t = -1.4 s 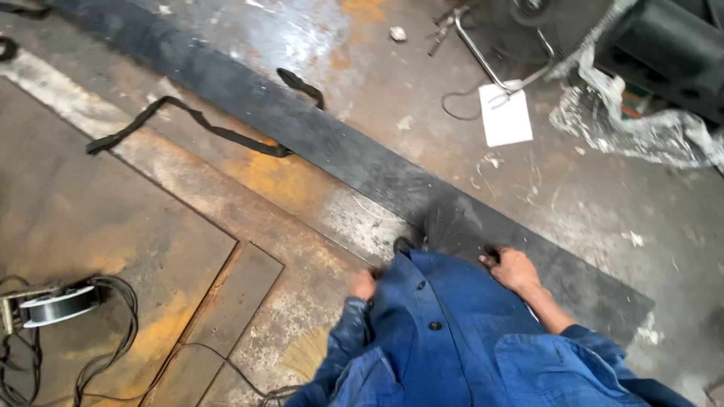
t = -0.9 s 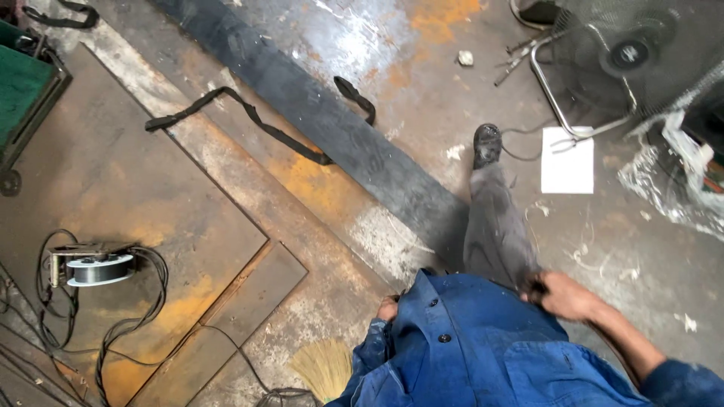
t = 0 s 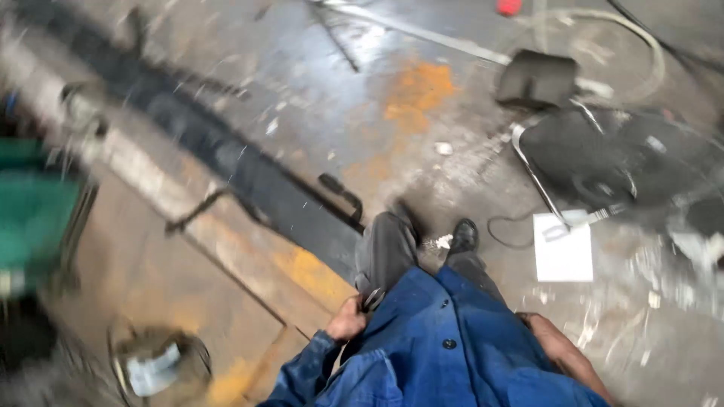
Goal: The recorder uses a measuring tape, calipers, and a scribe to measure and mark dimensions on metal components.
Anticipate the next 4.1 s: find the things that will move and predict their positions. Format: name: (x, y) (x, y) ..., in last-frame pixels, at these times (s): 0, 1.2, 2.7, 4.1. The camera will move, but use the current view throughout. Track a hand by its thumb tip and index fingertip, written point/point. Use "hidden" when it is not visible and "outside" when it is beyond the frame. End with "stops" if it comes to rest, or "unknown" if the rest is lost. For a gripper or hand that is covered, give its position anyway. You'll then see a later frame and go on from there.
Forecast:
metal divider calipers: (369, 301) (484, 131) (467, 126) (445, 103)
white paper sheet: (563, 246) (563, 246) (563, 246) (495, 142)
pliers: (562, 230) (562, 230) (532, 211) hidden
left hand: (370, 317)/(381, 302) (485, 124)/(488, 126) (472, 121)/(475, 121) (444, 97)/(446, 101)
right hand: (523, 320)/(511, 320) (553, 224)/(565, 234) (518, 227)/(530, 232) (490, 171)/(491, 163)

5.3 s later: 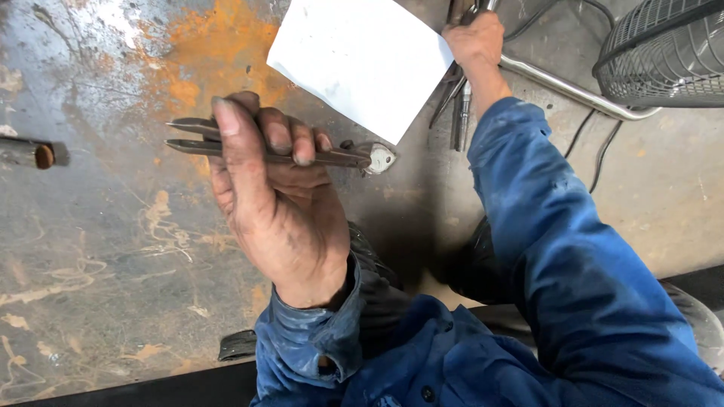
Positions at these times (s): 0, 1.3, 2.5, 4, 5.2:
metal divider calipers: (267, 147) (314, 124) (343, 124) (364, 214) (382, 199)
white paper sheet: (360, 59) (392, 46) (450, 98) stops
pliers: hidden (593, 154) (554, 179) (481, 315) (417, 225)
rusty bolt: (457, 14) hidden (374, 100) stops
left hand: (221, 127)/(261, 117) (258, 100)/(294, 88) (271, 142)/(292, 78) (285, 219)/(344, 62) (264, 218)/(372, 117)
right hand: (454, 31)/(468, 39) (364, 51)/(382, 48) (527, 186)/(560, 179) (455, 286)/(423, 265) (416, 193)/(416, 173)

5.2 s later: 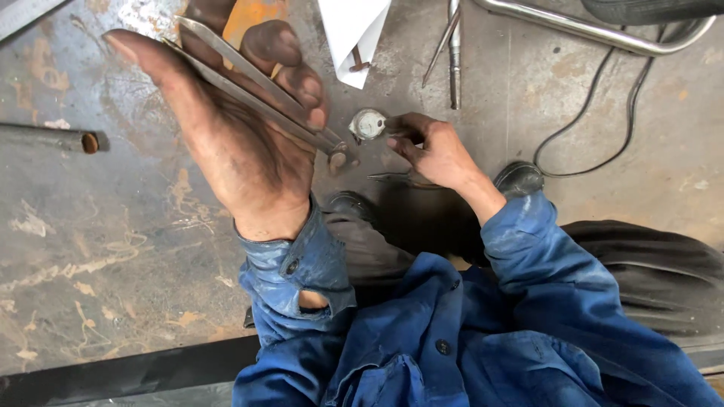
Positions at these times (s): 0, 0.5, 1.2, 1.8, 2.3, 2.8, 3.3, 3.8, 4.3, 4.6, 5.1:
metal divider calipers: (260, 93) (381, 102) (356, 92) (296, 126) (289, 110) (312, 101) (331, 137) (291, 67) (321, 72) (349, 51) (390, 87)
blue and silver tape measure: (368, 124) (368, 124) (368, 124) (368, 124) (371, 123) (387, 91) (418, 27) (396, 37) (418, 10) outside (436, 108)
left hand: (117, 85)/(239, 14) (319, 31)/(401, 43) (269, 24)/outside (186, 98)/(272, 100) (186, 99)/(248, 60) (300, 39)/(324, 22) (399, 28)/(379, 4) (316, 39)/(329, 21) (368, 38)/(356, 9) (382, 29)/(375, 10) (440, 76)/(434, 72)
right hand: (391, 143)/(393, 126) (385, 171)/(394, 170) (397, 136)/(398, 143) (393, 122)/(388, 129) (374, 139)/(370, 136) (388, 139)/(384, 113) (409, 85)/(398, 14) (386, 85)/outside outside outside (431, 148)/(448, 85)

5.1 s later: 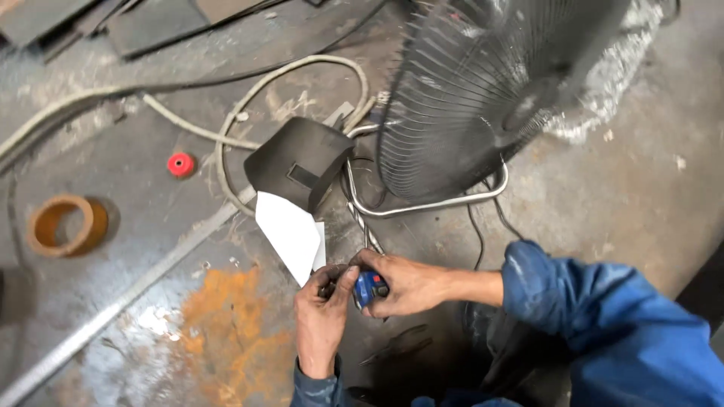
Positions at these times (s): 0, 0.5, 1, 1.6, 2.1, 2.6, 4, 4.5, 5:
metal divider calipers: (328, 289) (340, 290) (364, 309) (391, 330) (354, 279) (344, 275) (336, 276) stops
blue and silver tape measure: (368, 288) (375, 281) (389, 264) (399, 230) (410, 231) (425, 220) (418, 228) stops
left hand: (352, 271)/(351, 270) (364, 281)/(362, 283) (249, 299)/(248, 321) (357, 271)/(373, 275) (342, 270)/(367, 268) (357, 269)/(347, 252) (341, 275)/(322, 257) stops
right hand: (367, 314)/(362, 274) (388, 301)/(367, 268) (392, 278)/(385, 254) (387, 234)/(385, 218) (392, 237)/(395, 220) (397, 232)/(408, 219) stops

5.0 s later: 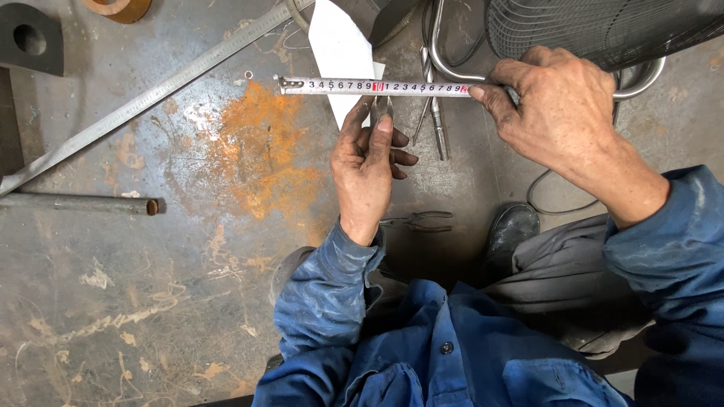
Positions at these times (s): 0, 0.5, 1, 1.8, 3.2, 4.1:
metal divider calipers: (380, 121) (380, 120) (382, 120) (380, 131) (349, 161) (353, 136)
blue and silver tape measure: (505, 94) (506, 95) (508, 95) (500, 105) (412, 179) (409, 181)
left hand: (385, 123)/(371, 94) (384, 123)/(370, 95) (386, 124)/(371, 96) (405, 124)/(392, 108) (314, 128)/(360, 118) (308, 105)/(353, 98)
right hand: (475, 95)/(496, 83) (473, 97)/(494, 84) (475, 96)/(496, 84) (460, 109)/(473, 104) (391, 141)/(375, 149) (391, 147)/(387, 165)

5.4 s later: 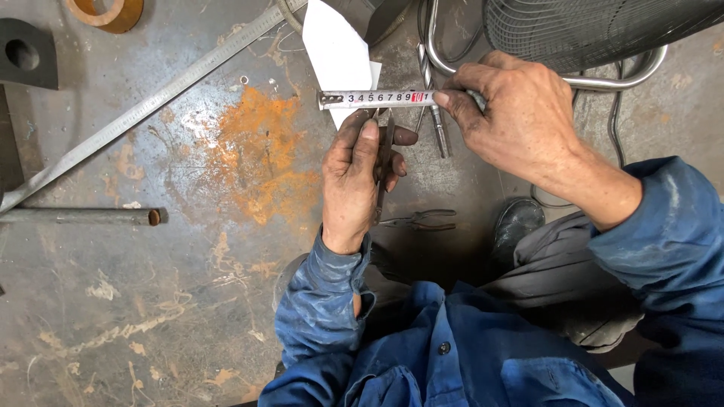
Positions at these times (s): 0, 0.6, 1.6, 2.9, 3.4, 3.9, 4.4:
metal divider calipers: (382, 158) (382, 157) (383, 158) (355, 141) (367, 144) (675, 337) hidden
blue and silver tape measure: (473, 102) (470, 102) (466, 102) (378, 143) (378, 143) (378, 143) hidden
left hand: (367, 125)/(386, 108) (367, 125)/(382, 105) (367, 124)/(383, 107) (308, 109)/(350, 95) (337, 113)/(356, 104) (680, 329)/(670, 344) unknown
right hand: (442, 101)/(455, 89) (440, 100)/(454, 87) (438, 100)/(452, 87) (382, 113)/(398, 93) (384, 146)/(378, 152) (695, 382)/(654, 357) unknown

